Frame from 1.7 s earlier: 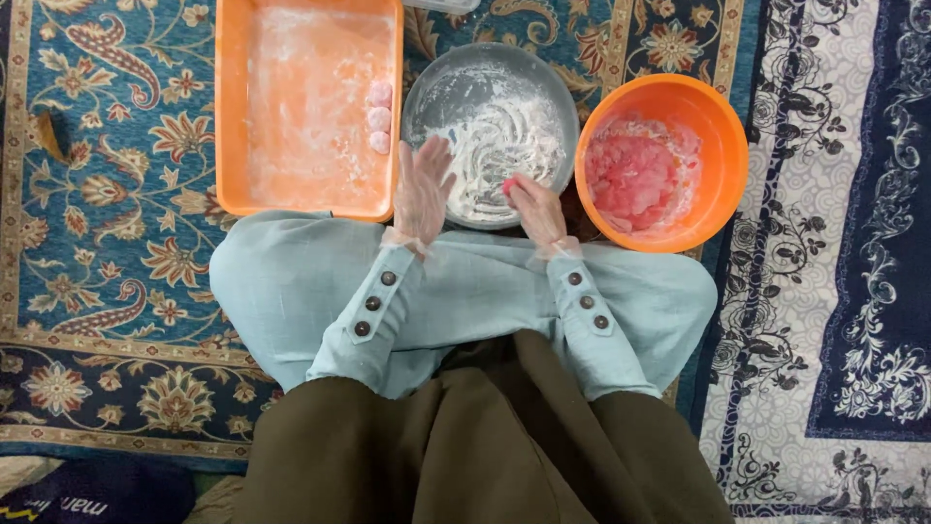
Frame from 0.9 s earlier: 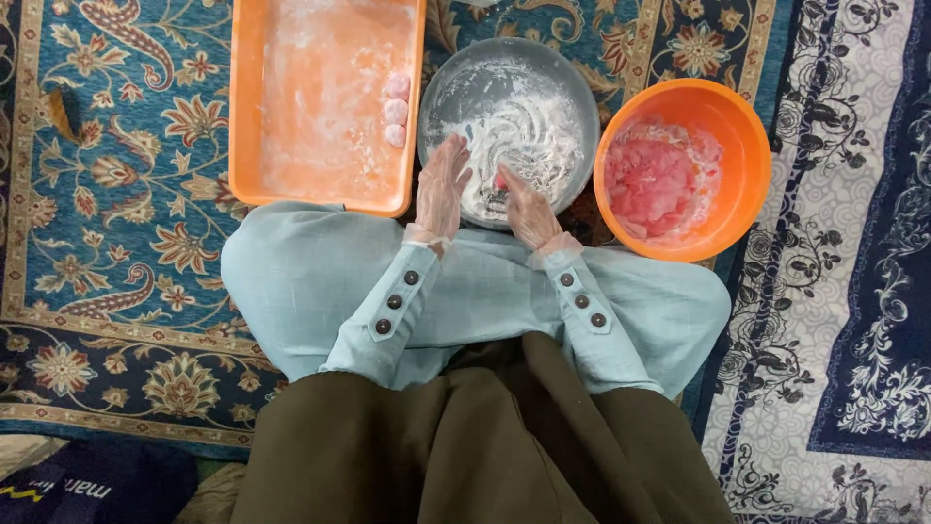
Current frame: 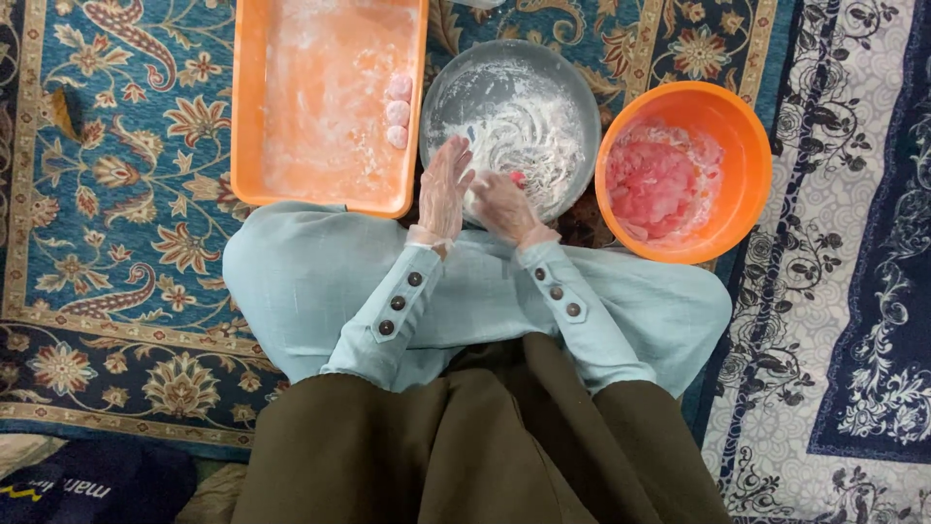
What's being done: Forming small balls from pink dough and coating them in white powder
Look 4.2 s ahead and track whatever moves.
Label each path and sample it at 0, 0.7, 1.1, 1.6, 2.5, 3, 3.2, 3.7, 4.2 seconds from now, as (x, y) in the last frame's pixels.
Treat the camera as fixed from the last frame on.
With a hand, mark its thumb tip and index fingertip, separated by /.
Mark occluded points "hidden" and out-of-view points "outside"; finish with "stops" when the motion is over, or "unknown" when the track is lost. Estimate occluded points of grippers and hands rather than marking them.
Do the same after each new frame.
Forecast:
left hand: (442, 170)/(453, 135) (449, 158)/(458, 138) (452, 156)/(461, 139) (451, 160)/(459, 139) (447, 167)/(458, 138) (449, 157)/(458, 138) (450, 155)/(460, 139) (504, 177)/(504, 170) (511, 189)/(515, 184)
right hand: (475, 198)/(473, 189) (521, 172)/(522, 169) (494, 192)/(503, 184) (504, 185)/(510, 177) (516, 186)/(522, 184) (522, 185)/(525, 176) (524, 182)/(530, 188) (564, 201)/(557, 187) (552, 202)/(551, 196)

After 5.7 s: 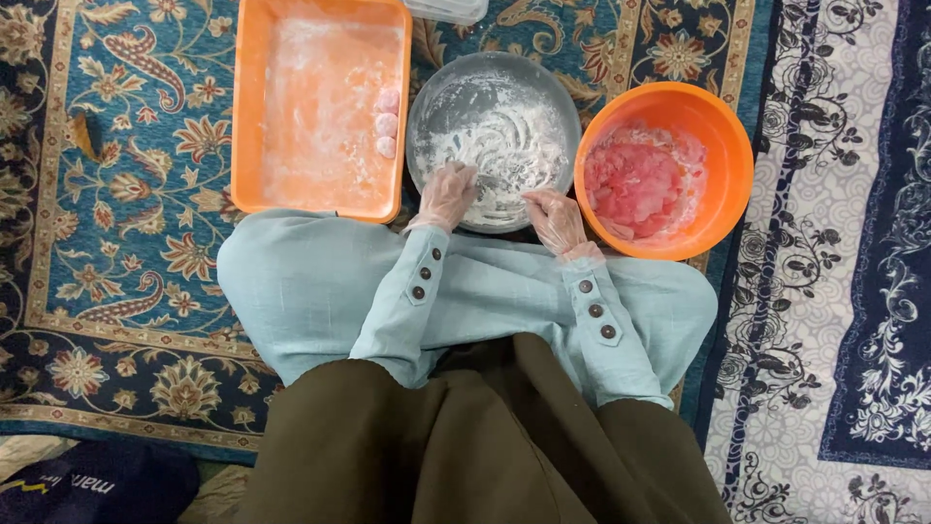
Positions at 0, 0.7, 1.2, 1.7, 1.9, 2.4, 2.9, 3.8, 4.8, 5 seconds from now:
small pink dough ball: hidden hidden hidden hidden hidden (394, 156) (366, 183) (390, 189) (413, 174) (413, 174)
left hand: (477, 185)/(475, 178) (478, 175)/(473, 176) (445, 159)/(445, 157) (472, 185)/(470, 183) (471, 186)/(460, 185) (400, 145)/(401, 140) (370, 170)/(372, 175) (394, 179)/(390, 180) (490, 190)/(512, 171) (591, 209)/(601, 171)
right hand: (532, 201)/(523, 194) (522, 202)/(512, 192) (473, 181)/(471, 179) (498, 198)/(492, 194) (513, 203)/(509, 198) (520, 210)/(519, 205) (515, 210)/(515, 206) (536, 216)/(539, 207) (608, 222)/(608, 184) (604, 169)/(601, 179)

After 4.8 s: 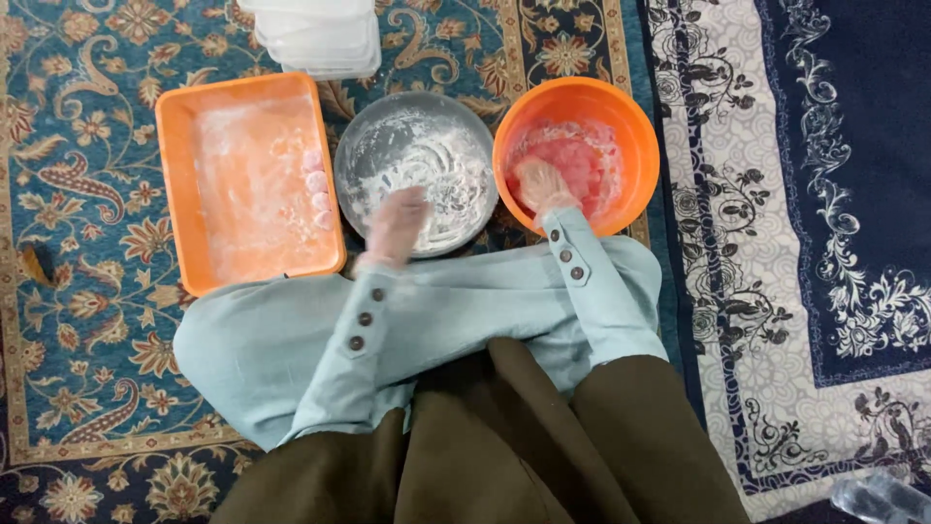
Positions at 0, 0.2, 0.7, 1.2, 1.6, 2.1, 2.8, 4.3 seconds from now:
piece of pink dough: hidden hidden (547, 173) (543, 177) (534, 181) (536, 192) (536, 187) (469, 187)
left hand: (408, 209)/(423, 187) (503, 204)/(501, 167) (536, 199)/(538, 172) (536, 189)/(529, 183) (529, 189)/(524, 192) (534, 190)/(522, 195) (532, 192)/(524, 189) (479, 197)/(471, 170)
right hand: (530, 211)/(521, 177) (508, 164)/(510, 173) (538, 174)/(541, 172) (537, 180)/(541, 173) (528, 194)/(525, 168) (535, 191)/(540, 184) (535, 186)/(534, 178) (478, 189)/(482, 168)

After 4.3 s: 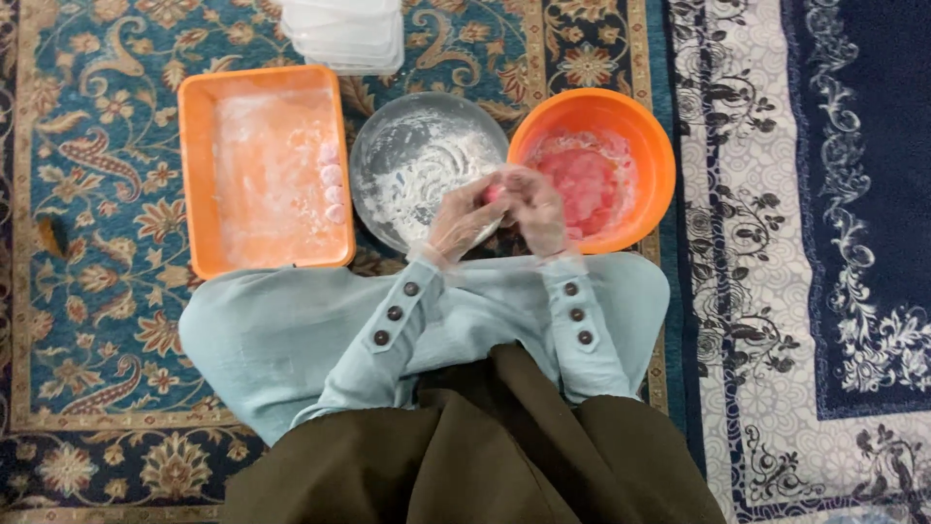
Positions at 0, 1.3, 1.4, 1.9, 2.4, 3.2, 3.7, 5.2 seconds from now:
piece of pink dough: (496, 192) (429, 215) (428, 213) (409, 210) (416, 225) (429, 213) (416, 204) (434, 214)
left hand: (506, 202)/(499, 176) (412, 217)/(416, 209) (411, 216)/(415, 208) (414, 215)/(416, 202) (428, 223)/(429, 214) (412, 213)/(415, 212) (410, 205)/(423, 196) (417, 216)/(421, 210)
right hand: (505, 195)/(509, 175) (448, 212)/(451, 203) (448, 209)/(451, 200) (416, 248)/(424, 203) (414, 234)/(409, 207) (454, 210)/(459, 201) (427, 243)/(425, 196) (453, 214)/(456, 199)

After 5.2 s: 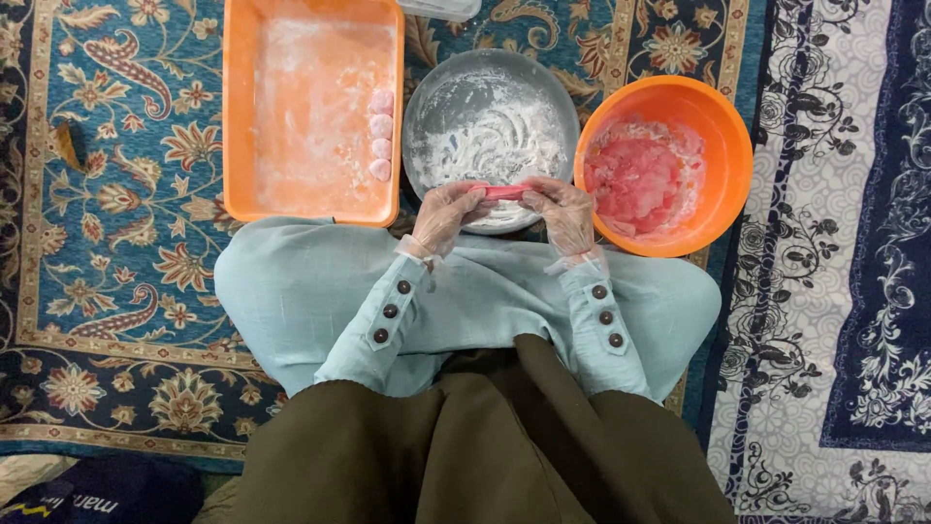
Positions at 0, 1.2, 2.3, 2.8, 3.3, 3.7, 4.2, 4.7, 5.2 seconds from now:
piece of pink dough: (502, 192) (498, 204) (501, 195) (505, 191) (482, 187) (499, 208) (496, 204) (500, 199) (506, 190)
left hand: (486, 192)/(488, 185) (496, 200)/(499, 192) (486, 192)/(488, 189) (489, 190)/(496, 187) (488, 191)/(490, 181) (498, 201)/(507, 195) (495, 200)/(496, 198) (488, 194)/(487, 192) (490, 184)/(502, 186)
right hand: (523, 195)/(528, 179) (479, 215)/(496, 171) (520, 198)/(523, 185) (521, 191)/(524, 176) (491, 236)/(495, 172) (481, 219)/(485, 176) (497, 210)/(497, 190) (519, 202)/(520, 188) (519, 197)/(520, 177)

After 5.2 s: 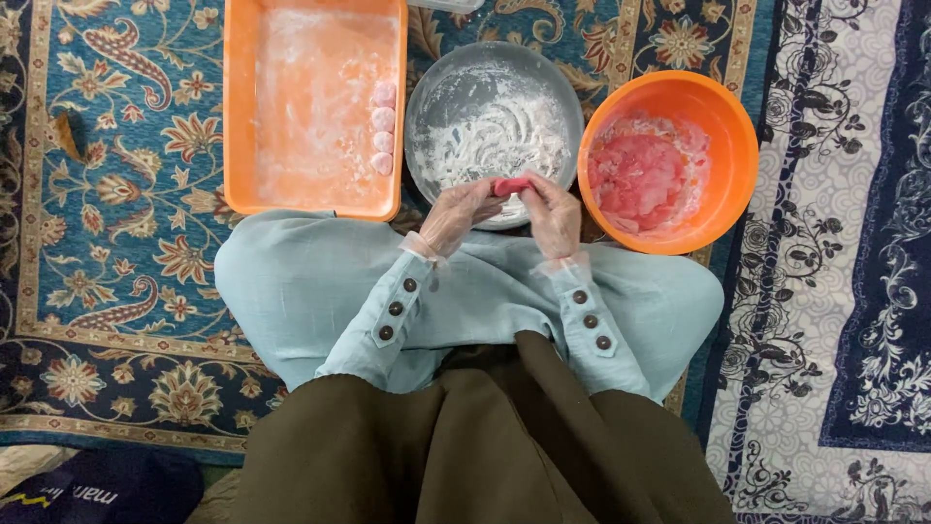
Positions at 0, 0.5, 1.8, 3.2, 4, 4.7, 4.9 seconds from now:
piece of pink dough: (509, 185) (479, 178) (504, 195) (477, 172) (499, 192) (510, 187) (511, 185)
left hand: (494, 179)/(506, 181) (489, 181)/(490, 174) (491, 190)/(490, 187) (487, 182)/(480, 165) (497, 191)/(497, 188) (489, 188)/(489, 181) (491, 187)/(492, 180)
right hand: (523, 193)/(524, 172) (489, 230)/(494, 174) (518, 200)/(519, 186) (485, 213)/(491, 170) (504, 197)/(505, 184) (538, 186)/(542, 173) (536, 183)/(541, 170)

